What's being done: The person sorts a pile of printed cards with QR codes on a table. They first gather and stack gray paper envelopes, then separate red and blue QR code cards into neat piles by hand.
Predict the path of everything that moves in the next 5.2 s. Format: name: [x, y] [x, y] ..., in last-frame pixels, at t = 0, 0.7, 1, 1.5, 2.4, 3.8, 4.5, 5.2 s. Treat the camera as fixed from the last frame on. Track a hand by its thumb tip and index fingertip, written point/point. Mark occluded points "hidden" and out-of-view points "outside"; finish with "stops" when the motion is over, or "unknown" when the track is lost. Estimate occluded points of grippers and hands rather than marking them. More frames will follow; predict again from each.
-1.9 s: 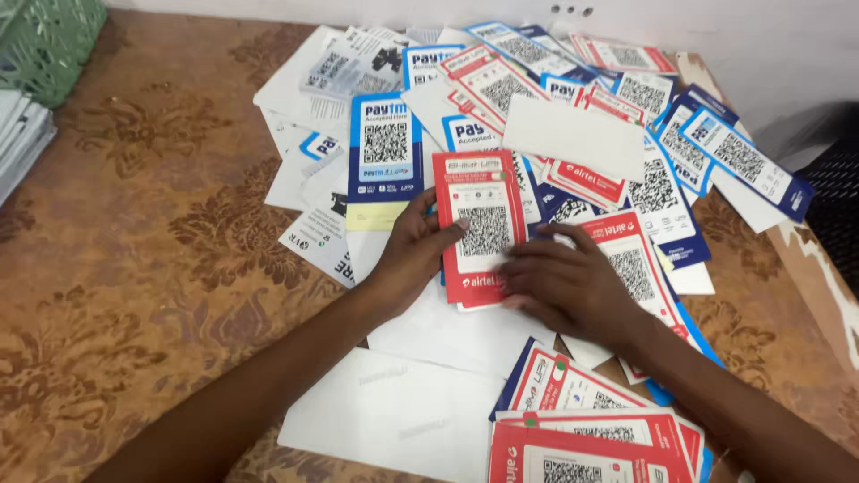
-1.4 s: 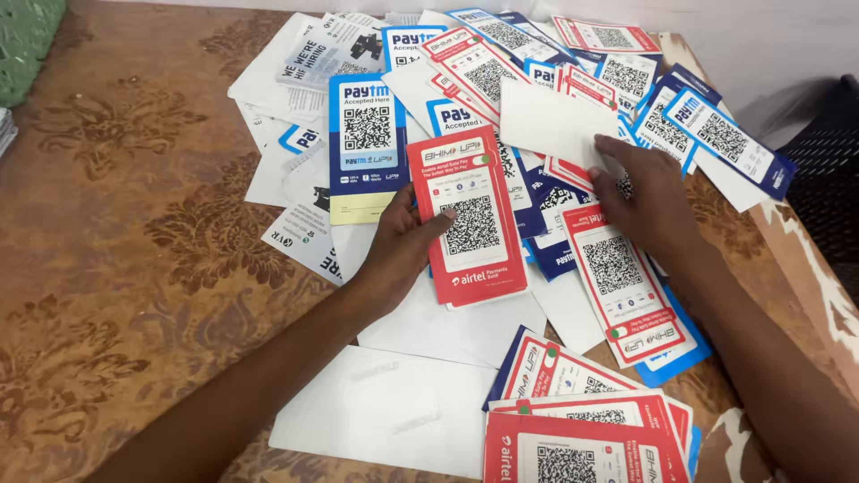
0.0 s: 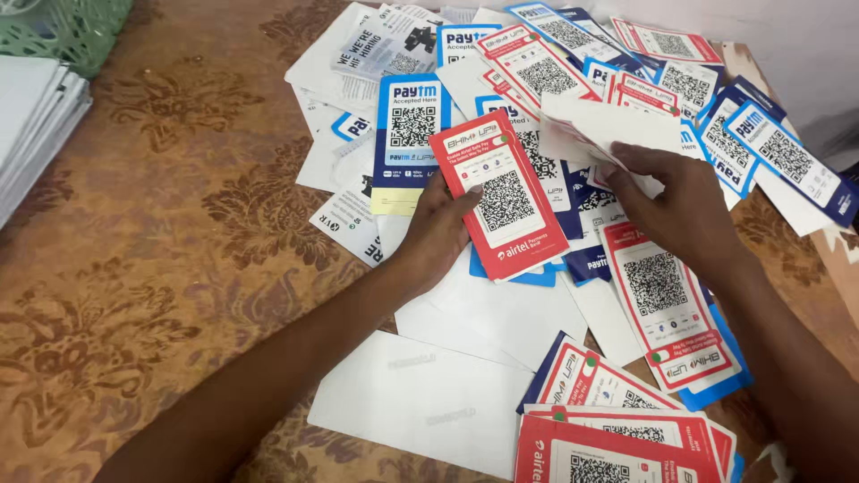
stack of red Airtel QR cards: [501, 199] [502, 187] [530, 152] [553, 178] [497, 187] [501, 186] [511, 198] [524, 178]
red and white Airtel QR card: [591, 145] [520, 196] [565, 158] [567, 178] [507, 186] [510, 185] hidden hidden
red and white Airtel QR card: [659, 291] [659, 291] [659, 291] [659, 291] [654, 296] [642, 300] [534, 199] [532, 179]
left hand: [478, 187]/[478, 167] [481, 189]/[476, 158] [464, 168]/[439, 120] [491, 196]/[461, 118] [471, 205]/[462, 174] [476, 204]/[472, 177] [450, 158]/[461, 175] [483, 199]/[450, 130]
right hand: [608, 173]/[610, 161] [546, 226]/[557, 182] [594, 173]/[602, 157] [581, 193]/[609, 163] [625, 273]/[623, 206] [632, 233]/[622, 228] [597, 182]/[609, 167] [572, 190]/[594, 151]

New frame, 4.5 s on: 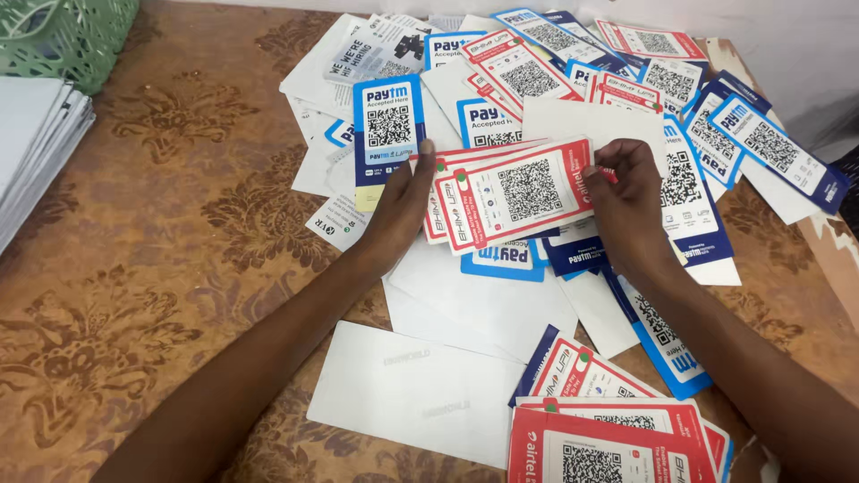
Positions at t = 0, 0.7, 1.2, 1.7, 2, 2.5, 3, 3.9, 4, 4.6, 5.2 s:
stack of red Airtel QR cards: [502, 192] [514, 171] [502, 164] [497, 165] [490, 164] [509, 171] [522, 173] [515, 173] [515, 174] [504, 187] [513, 175]
red and white Airtel QR card: [523, 192] [520, 170] [509, 164] [504, 166] [496, 162] hidden hidden hidden hidden hidden hidden
red Airtel QR card with wide border: [600, 453] [600, 453] [600, 453] [590, 464] [514, 265] [514, 172] [525, 173] [516, 174] [515, 174] [484, 199] [562, 155]
red and white Airtel QR card: [611, 415] [611, 415] [611, 415] [611, 415] [611, 415] [611, 415] [611, 415] [587, 441] [611, 430] [520, 147] [513, 184]
left hand: [440, 154]/[452, 171] [473, 194]/[439, 127] [465, 187]/[455, 159] [463, 185]/[453, 155] [456, 184]/[448, 156] [469, 189]/[456, 154] [472, 194]/[453, 142] [464, 186]/[450, 146] [464, 186]/[450, 149] [441, 176]/[444, 139] [461, 180]/[446, 144]
right hand: [588, 173]/[598, 157] [561, 181]/[581, 141] [572, 312]/[570, 247] [572, 466]/[531, 397] [556, 222]/[558, 200] [552, 184]/[590, 156] [574, 171]/[593, 140] [543, 427]/[508, 376] [564, 401]/[558, 387] [584, 183]/[613, 146] [580, 322]/[574, 244]

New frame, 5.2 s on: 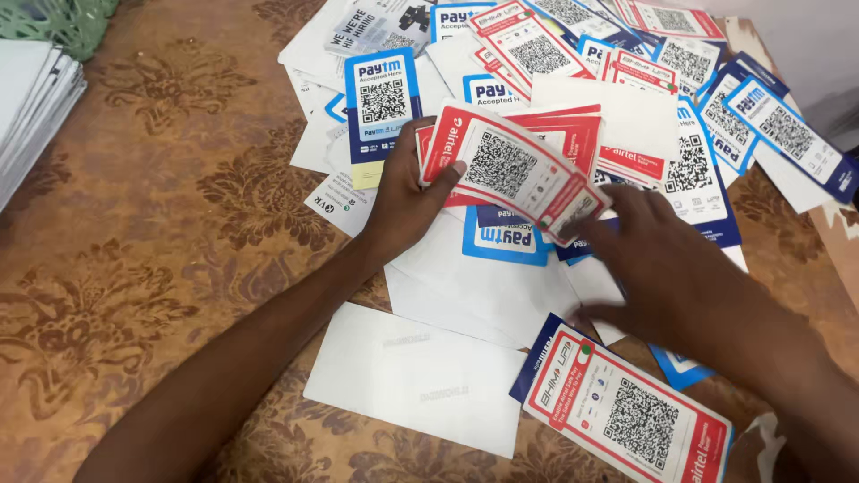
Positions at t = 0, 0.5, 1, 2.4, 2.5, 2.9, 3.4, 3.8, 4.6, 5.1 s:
stack of red Airtel QR cards: [510, 158] [492, 147] [491, 147] [510, 166] [509, 172] [510, 172] [510, 173] [511, 175] [495, 192] [496, 192]
red and white Airtel QR card: [510, 168] [500, 150] [499, 153] hidden hidden hidden hidden hidden hidden hidden
red and white Airtel QR card: [631, 413] [602, 427] [629, 433] [510, 168] [509, 173] [509, 174] [509, 174] [509, 176] [495, 192] [495, 191]
left hand: [456, 165]/[440, 126] [440, 156]/[425, 120] [441, 157]/[426, 121] [454, 177]/[428, 117] [457, 181]/[434, 122] [467, 191]/[436, 119] [465, 187]/[436, 117] [468, 189]/[456, 134] [458, 199]/[448, 150] [461, 202]/[448, 151]
right hand: [578, 309]/[573, 229] [588, 400]/[538, 349] [587, 383]/[554, 352] [564, 176]/[585, 153] [562, 185]/[589, 153] [551, 189]/[577, 155] [553, 188]/[576, 161] [551, 188]/[577, 151] [607, 182]/[644, 111] [587, 182]/[615, 115]

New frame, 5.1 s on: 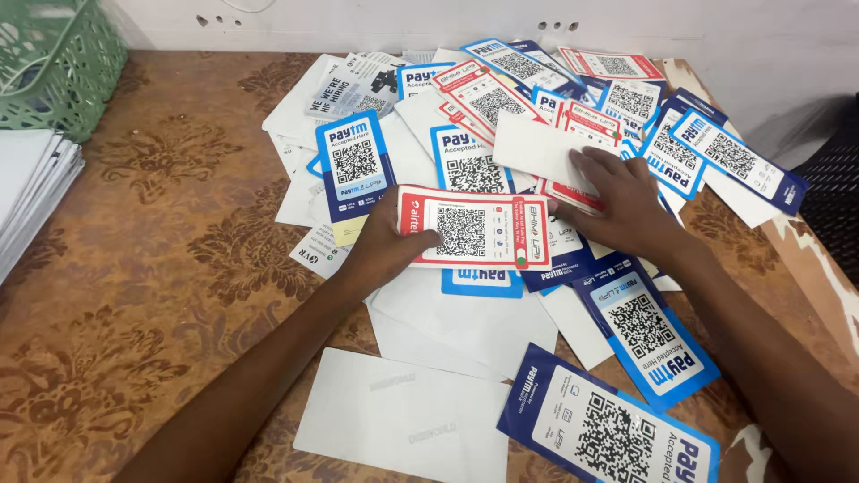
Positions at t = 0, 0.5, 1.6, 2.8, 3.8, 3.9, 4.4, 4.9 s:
stack of red Airtel QR cards: [472, 229] [475, 227] [474, 239] [477, 235] [479, 238] [485, 239] [510, 229] [484, 239]
red and white Airtel QR card: [471, 229] [472, 229] [466, 249] hidden hidden hidden hidden hidden
red QR card with white back: [553, 152] [545, 161] [488, 214] [483, 236] hidden hidden hidden hidden
red and white Airtel QR card: [591, 123] [591, 123] [591, 123] [588, 164] [491, 235] [498, 236] [516, 231] [489, 240]
left hand: [441, 241]/[426, 195] [441, 240]/[428, 197] [421, 200]/[428, 200] [444, 223]/[428, 193] [439, 228]/[423, 196] [438, 225]/[423, 192] [466, 238]/[448, 191] [454, 238]/[443, 209]
right hand: [557, 216]/[576, 155] [553, 209]/[576, 150] [526, 246]/[517, 232] [589, 179]/[591, 158] [566, 254]/[538, 220] [577, 236]/[560, 190] [558, 250]/[567, 215] [586, 206]/[597, 167]

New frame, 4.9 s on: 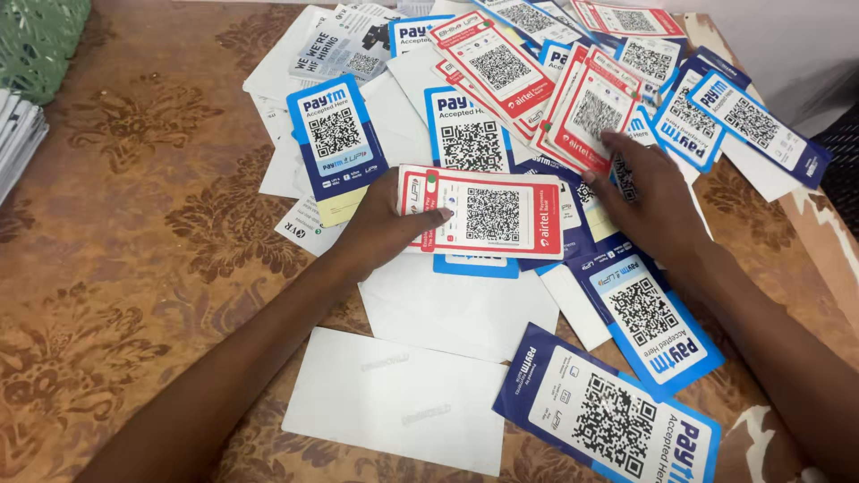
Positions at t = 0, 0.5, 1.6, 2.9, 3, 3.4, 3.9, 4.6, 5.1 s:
stack of red Airtel QR cards: [481, 213] [481, 210] [515, 207] [495, 209] [491, 208] [510, 192] [503, 211] [489, 209] [485, 211]
red and white Airtel QR card: [596, 111] [541, 147] [522, 206] hidden hidden hidden hidden hidden hidden
red and white Airtel QR card: hidden [582, 98] [582, 98] [492, 199] [487, 201] [508, 190] [498, 214] [483, 211] [478, 212]
left hand: [448, 213]/[437, 181] [441, 186]/[443, 179] [468, 215]/[450, 159] [412, 147]/[424, 176] [434, 172]/[429, 175] [452, 190]/[441, 157] [467, 211]/[448, 164] [453, 205]/[429, 161] [449, 205]/[425, 162]
right hand: [591, 178]/[604, 135] [629, 180]/[610, 174] [567, 220]/[580, 188] [592, 202]/[579, 195] [586, 208]/[567, 198] [570, 205]/[593, 161] [561, 213]/[586, 164] [517, 113]/[542, 71] [490, 142]/[531, 113]

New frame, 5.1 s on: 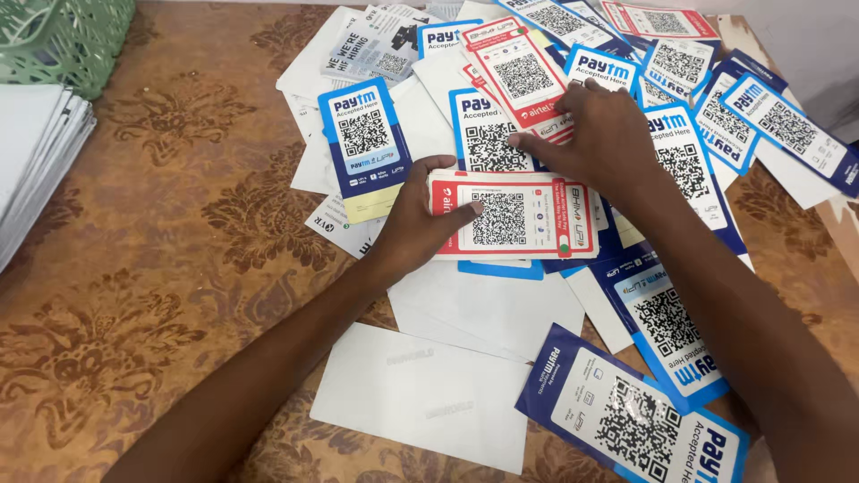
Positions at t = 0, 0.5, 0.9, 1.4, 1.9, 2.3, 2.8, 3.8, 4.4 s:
red and white Airtel QR card: [518, 74] [501, 85] [503, 182] [514, 217] [519, 213] [518, 214] [518, 217] [512, 224] hidden
red and white Airtel QR card: hidden hidden [510, 90] [510, 90] [514, 85] [515, 88] [513, 91] [587, 117] [524, 220]
left hand: [477, 209]/[454, 166] [475, 210]/[452, 165] [394, 136]/[445, 165] [475, 215]/[446, 164] [479, 205]/[451, 161] [478, 206]/[450, 163] [476, 206]/[447, 164] [423, 151]/[430, 159] [475, 213]/[449, 160]
right hand: [519, 147]/[563, 118] [528, 115]/[529, 108] [594, 178]/[586, 165] [578, 202]/[575, 191] [528, 154]/[551, 123] [526, 161]/[551, 114] [538, 163]/[548, 122] [605, 126]/[581, 103] [593, 189]/[576, 164]

